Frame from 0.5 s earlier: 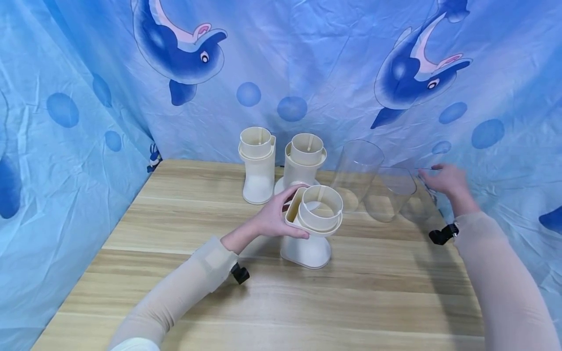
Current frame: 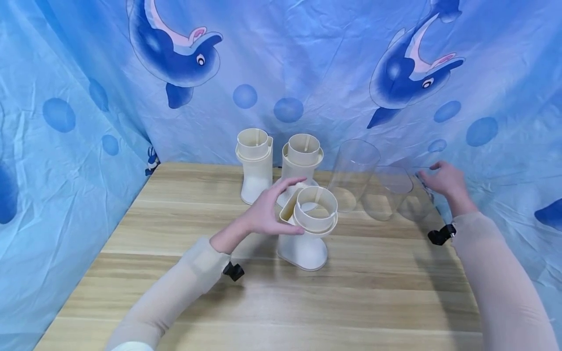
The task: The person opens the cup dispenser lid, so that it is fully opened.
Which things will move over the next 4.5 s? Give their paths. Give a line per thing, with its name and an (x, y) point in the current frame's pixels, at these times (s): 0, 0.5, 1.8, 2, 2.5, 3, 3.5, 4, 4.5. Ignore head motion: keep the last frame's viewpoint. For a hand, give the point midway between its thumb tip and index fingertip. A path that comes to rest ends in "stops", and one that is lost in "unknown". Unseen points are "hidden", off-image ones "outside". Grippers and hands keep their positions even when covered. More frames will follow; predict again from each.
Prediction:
cream plastic cup dispenser base: (308, 227) (308, 229) (301, 228) (301, 227) (290, 224) (254, 214) (223, 200) (213, 175) (217, 166)
left hand: (300, 205) (320, 205) (308, 204) (308, 206) (297, 200) (253, 183) (214, 167) (202, 144) (204, 135)

